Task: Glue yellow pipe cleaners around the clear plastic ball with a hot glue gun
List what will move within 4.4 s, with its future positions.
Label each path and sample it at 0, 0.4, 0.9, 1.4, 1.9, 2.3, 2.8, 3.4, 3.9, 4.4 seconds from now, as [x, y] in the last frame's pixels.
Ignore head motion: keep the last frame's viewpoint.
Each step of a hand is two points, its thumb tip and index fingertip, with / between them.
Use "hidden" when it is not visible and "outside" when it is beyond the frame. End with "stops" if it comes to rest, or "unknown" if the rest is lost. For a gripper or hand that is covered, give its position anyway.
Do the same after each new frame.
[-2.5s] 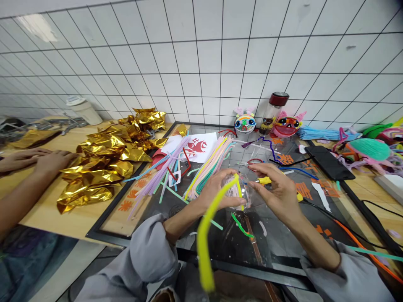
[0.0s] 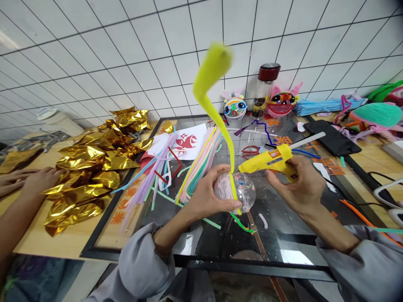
long yellow pipe cleaner: [223, 128] [215, 135] [226, 145] [220, 135] [223, 129] [221, 116] [228, 120] [240, 135] [235, 142] [225, 132]
yellow hot glue gun: [271, 160] [269, 160] [271, 159] [273, 166] [273, 161] [272, 160] [274, 161] [270, 164] [269, 162] [262, 167]
right hand: [269, 168]/[280, 164] [269, 168]/[279, 164] [273, 167]/[282, 163] [276, 167]/[282, 164] [277, 167]/[282, 164] [278, 167]/[282, 164] [278, 169]/[283, 165] stops

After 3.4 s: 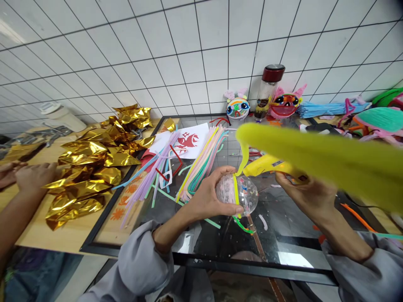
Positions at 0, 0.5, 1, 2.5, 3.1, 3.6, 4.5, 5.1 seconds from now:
long yellow pipe cleaner: [243, 136] [237, 143] [228, 132] [233, 116] [228, 119] [244, 114] [317, 159] [314, 164]
yellow hot glue gun: [272, 165] [271, 163] [264, 168] [278, 163] [283, 164] [291, 180] stops
right hand: [279, 171]/[284, 168] [279, 173]/[282, 165] [280, 173]/[283, 167] [281, 171]/[287, 168] [282, 169]/[288, 163] [291, 160]/[283, 152] [250, 184]/[245, 183] [249, 190]/[243, 188]

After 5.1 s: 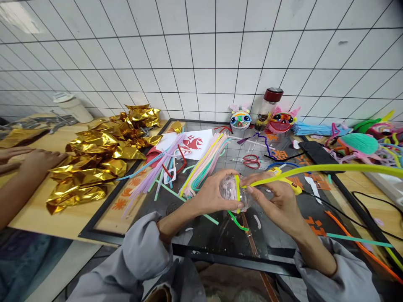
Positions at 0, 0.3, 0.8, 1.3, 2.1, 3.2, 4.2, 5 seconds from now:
long yellow pipe cleaner: [302, 169] [302, 177] [300, 182] [300, 181] [299, 182] [299, 185] [255, 215] [248, 180]
left hand: [242, 207]/[239, 175] [242, 207]/[239, 177] [242, 206]/[239, 177] [242, 207]/[238, 174] [242, 208]/[239, 178] [243, 206]/[240, 179] [239, 194]/[234, 173] [240, 208]/[233, 171]
right hand: [248, 188]/[243, 186] [248, 189]/[242, 186] [248, 189]/[242, 187] [247, 191]/[244, 189] [249, 192]/[243, 190] [247, 190]/[241, 190] [239, 209]/[237, 168] [236, 203]/[235, 169]

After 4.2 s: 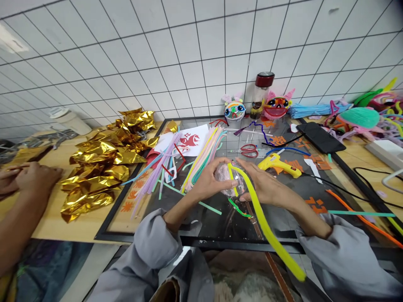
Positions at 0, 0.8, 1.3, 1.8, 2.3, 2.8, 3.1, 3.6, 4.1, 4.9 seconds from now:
long yellow pipe cleaner: [256, 201] [246, 169] [206, 130] [207, 131] [209, 130] [219, 129] [217, 133] [224, 130] [230, 125] [240, 124]
yellow hot glue gun: [277, 164] [277, 164] [277, 164] [273, 162] [271, 163] [268, 142] [266, 146] [268, 148] [268, 149] [264, 151]
left hand: [238, 184]/[232, 164] [240, 197]/[230, 163] [236, 182]/[224, 159] [235, 183]/[225, 160] [237, 186]/[226, 161] [238, 186]/[226, 159] [239, 189]/[227, 160] [242, 192]/[229, 162] stops
right hand: [240, 198]/[234, 158] [237, 193]/[233, 160] [250, 171]/[250, 152] [279, 150]/[279, 158] [273, 168]/[279, 165] [265, 150]/[276, 152] [263, 154]/[274, 157] [265, 157]/[276, 159] [265, 158]/[275, 159] [265, 159]/[277, 164]

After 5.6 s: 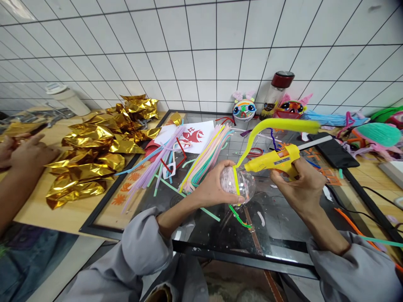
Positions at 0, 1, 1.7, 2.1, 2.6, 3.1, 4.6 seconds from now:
long yellow pipe cleaner: [257, 130] [260, 127] [261, 127] [264, 132] [264, 130] [264, 129] [267, 135]

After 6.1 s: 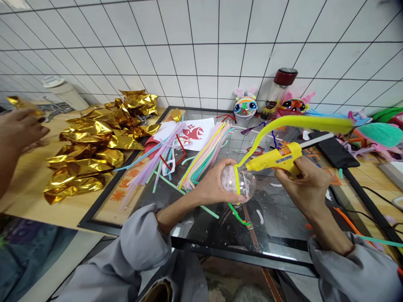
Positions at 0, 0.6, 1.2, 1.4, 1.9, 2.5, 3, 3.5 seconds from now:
long yellow pipe cleaner: [268, 128] [271, 132] [269, 140] [265, 137] [270, 133] stops
right hand: [281, 168]/[292, 178] [282, 167]/[294, 178] [282, 167]/[291, 177] [282, 167]/[293, 178] [282, 167]/[294, 179] [283, 168]/[295, 179] [282, 167]/[293, 177] [277, 166]/[287, 170]

